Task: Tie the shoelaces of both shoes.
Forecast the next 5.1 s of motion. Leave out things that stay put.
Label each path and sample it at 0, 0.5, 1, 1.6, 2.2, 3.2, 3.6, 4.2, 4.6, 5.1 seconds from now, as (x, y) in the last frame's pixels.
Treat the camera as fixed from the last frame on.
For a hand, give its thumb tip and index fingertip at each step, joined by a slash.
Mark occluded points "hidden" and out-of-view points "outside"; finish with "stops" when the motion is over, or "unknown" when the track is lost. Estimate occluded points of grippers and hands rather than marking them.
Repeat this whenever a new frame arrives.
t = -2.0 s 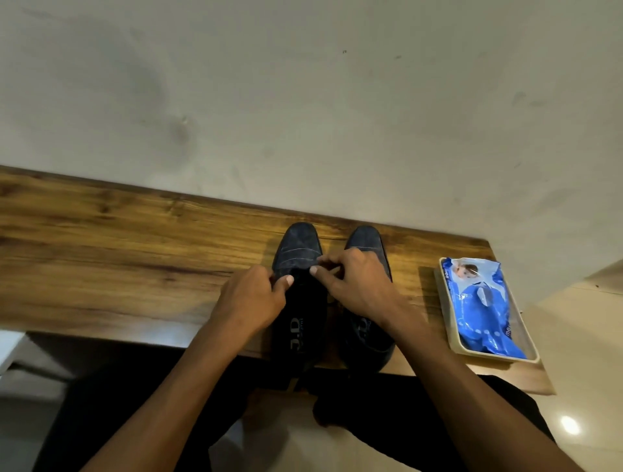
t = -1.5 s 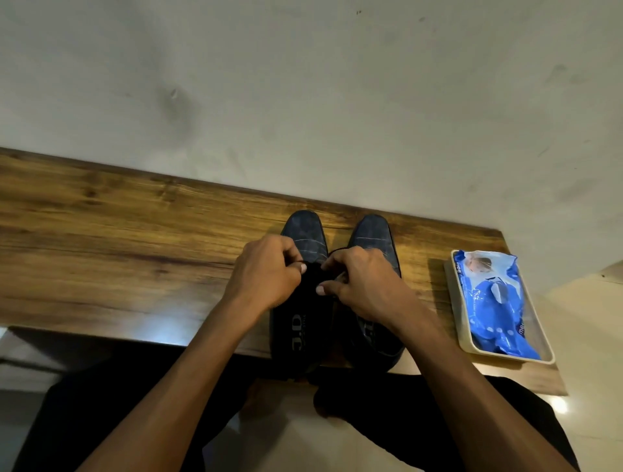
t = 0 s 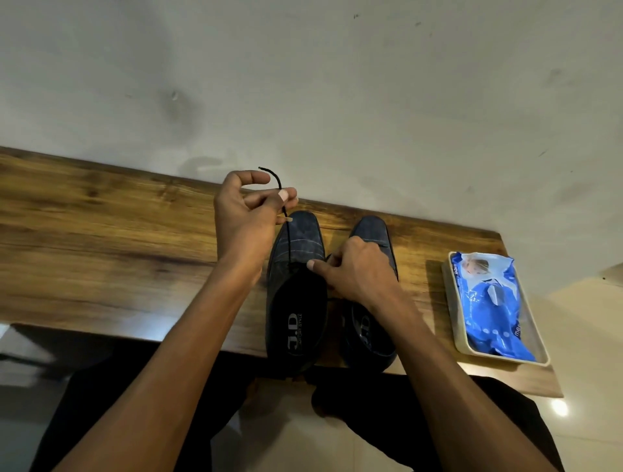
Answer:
black shoelace: (289, 238) (307, 225) (302, 245) (303, 255) (304, 257) (312, 258) (309, 264) (306, 264) (312, 263) (314, 264)
left hand: (282, 190)/(267, 177) (310, 195)/(299, 179) (296, 240)/(293, 198) (304, 262)/(302, 261) (299, 256)/(301, 258) (302, 259)/(300, 262) (296, 257)/(296, 258) (279, 240)/(263, 245) (303, 247)/(286, 265) (303, 255)/(282, 268)
right hand: (306, 260)/(331, 276) (300, 261)/(296, 260) (301, 250)/(301, 267) (302, 253)/(314, 240) (305, 261)/(301, 261) (328, 246)/(317, 252) (363, 242)/(353, 232) (354, 234)/(366, 233) (308, 262)/(321, 262) (326, 253)/(325, 249)

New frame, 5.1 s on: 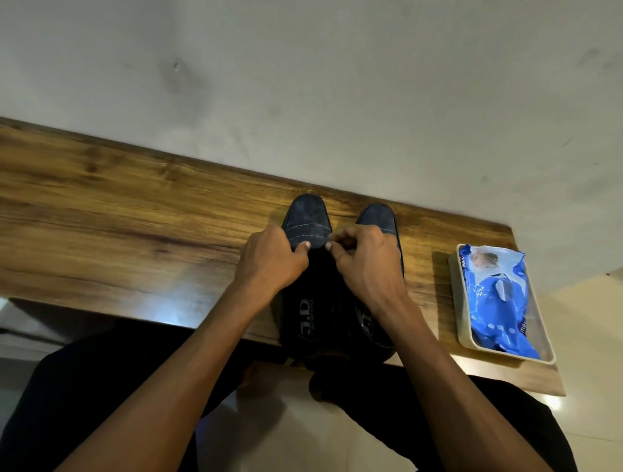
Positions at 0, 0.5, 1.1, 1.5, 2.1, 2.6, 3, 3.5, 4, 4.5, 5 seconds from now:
left hand: (306, 241)/(284, 253) (297, 227)/(292, 215) (278, 228)/(270, 214) (276, 224)/(270, 208) (308, 210)/(306, 194) (311, 253)/(315, 237) (307, 251)/(307, 252) (305, 251)/(310, 249) (304, 254)/(309, 258) stops
right hand: (330, 240)/(329, 236) (334, 225)/(332, 219) (331, 226)/(327, 225) (317, 237)/(316, 235) (312, 254)/(310, 250) (313, 250)/(312, 251) (310, 248)/(314, 249) (311, 260)/(305, 251) (313, 243)/(325, 268) (312, 262)/(315, 268) (305, 253)/(311, 272)

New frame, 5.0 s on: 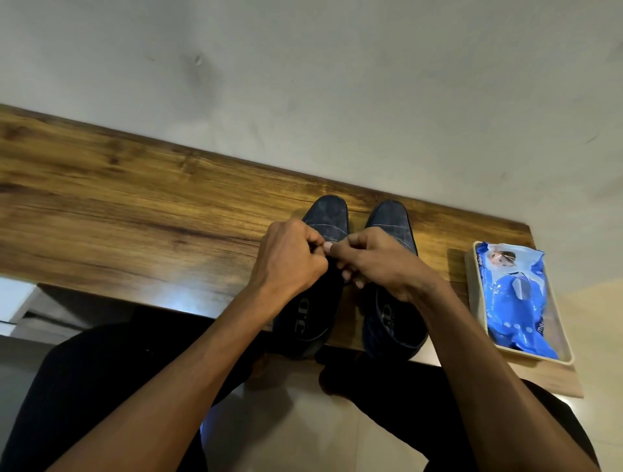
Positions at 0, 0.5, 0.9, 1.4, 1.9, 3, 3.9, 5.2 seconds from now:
black shoelace: (326, 248) (327, 258) (325, 258) (325, 258) (324, 256) (336, 252) (309, 248) (345, 249)
left hand: (323, 246)/(329, 247) (306, 239)/(309, 240) (301, 238)/(297, 239) (300, 236)/(295, 240) (301, 235)/(296, 239) (317, 261)/(340, 231) (305, 263)/(308, 267) (335, 248)/(344, 258)
right hand: (324, 246)/(329, 265) (351, 275)/(355, 280) (360, 285)/(364, 292) (363, 297)/(367, 299) (363, 280)/(369, 284) (351, 250)/(356, 261) (312, 234)/(321, 233) (357, 237)/(350, 247)

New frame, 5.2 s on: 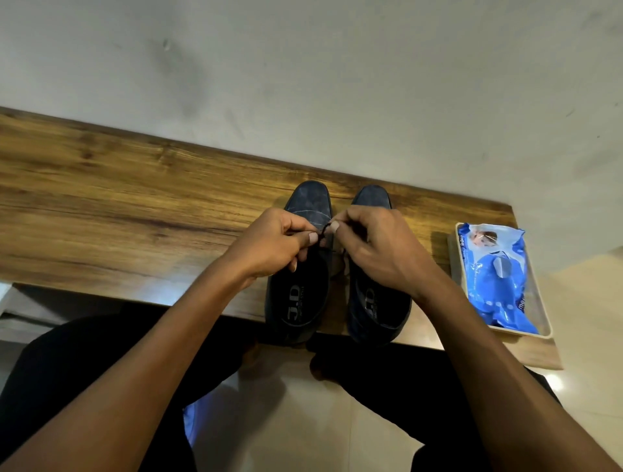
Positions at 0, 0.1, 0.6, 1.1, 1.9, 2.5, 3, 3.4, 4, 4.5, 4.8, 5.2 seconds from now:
dark suede shoe: (301, 268) (301, 268) (301, 268) (301, 268) (301, 268) (301, 268) (301, 268) (301, 268) (301, 268) (301, 268) (301, 268) (281, 258)
black shoelace: (323, 234) (324, 231) (318, 227) (304, 228) (299, 223) (301, 227) (301, 235) (300, 237) (319, 230) (320, 232) (305, 231) (289, 230)
left hand: (313, 233)/(323, 243) (316, 234)/(322, 244) (310, 228)/(312, 230) (299, 226)/(303, 229) (298, 224)/(301, 228) (298, 223)/(304, 229) (283, 223)/(286, 225) (281, 222)/(281, 219) (326, 235)/(315, 232) (314, 234)/(310, 238) (283, 213)/(285, 209) (284, 252)/(271, 234)
right hand: (333, 221)/(328, 232) (336, 213)/(333, 222) (324, 210)/(323, 207) (306, 232)/(300, 225) (304, 223)/(302, 223) (304, 229)/(305, 231) (326, 237)/(333, 241) (334, 245)/(342, 247) (328, 224)/(330, 230) (333, 226)/(340, 234) (331, 214)/(338, 209) (294, 250)/(307, 218)

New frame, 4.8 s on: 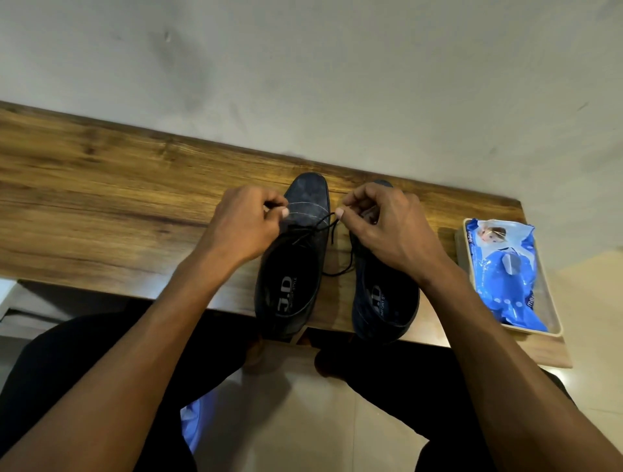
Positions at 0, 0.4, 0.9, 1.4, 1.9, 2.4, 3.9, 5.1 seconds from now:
dark suede shoe: (294, 256) (289, 255) (283, 255) (283, 241) stops
black shoelace: (311, 227) (295, 225) stops
black shoelace: (351, 258) (351, 258) (351, 258) (397, 234) (410, 232) (419, 217) (409, 223) (422, 238)
left hand: (288, 209)/(290, 205) (289, 248)/(276, 230) (308, 217)/(314, 184) (390, 233)/(381, 237) (388, 225)/(365, 235) (399, 198)/(398, 201) (380, 226)/(387, 229) (371, 224)/(367, 231)
right hand: (337, 210)/(345, 205) (299, 246)/(312, 213) (366, 203)/(373, 197) (388, 227)/(391, 233) (404, 216)/(406, 215) (393, 227)/(387, 218) (392, 221)/(394, 246) (458, 231)/(476, 261)

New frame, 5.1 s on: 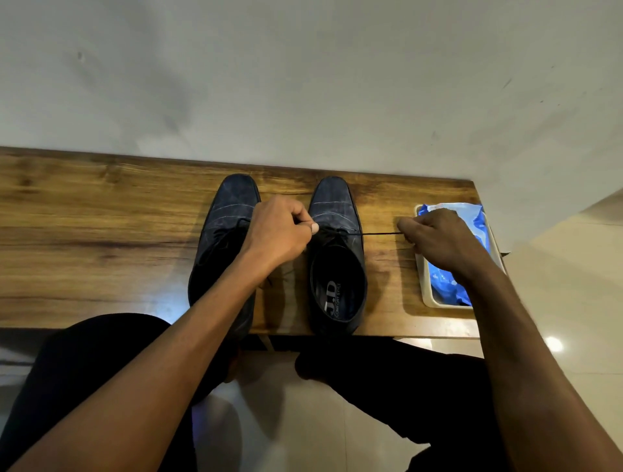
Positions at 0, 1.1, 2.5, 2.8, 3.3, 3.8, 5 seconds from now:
black shoelace: (350, 234) (336, 236) (328, 232) (326, 220) (339, 212) (337, 218) (339, 227)
left hand: (314, 224)/(311, 232) (322, 219)/(309, 250) (308, 207)/(311, 213) (320, 196)/(317, 208) (337, 211)/(345, 207) (330, 228)/(336, 218) (331, 229)/(334, 234)
right hand: (401, 220)/(421, 248) (351, 226)/(370, 262) (345, 215)/(349, 209) (335, 223)/(334, 218) (337, 221)/(334, 222) (340, 223)/(338, 225) (341, 228)/(343, 237)

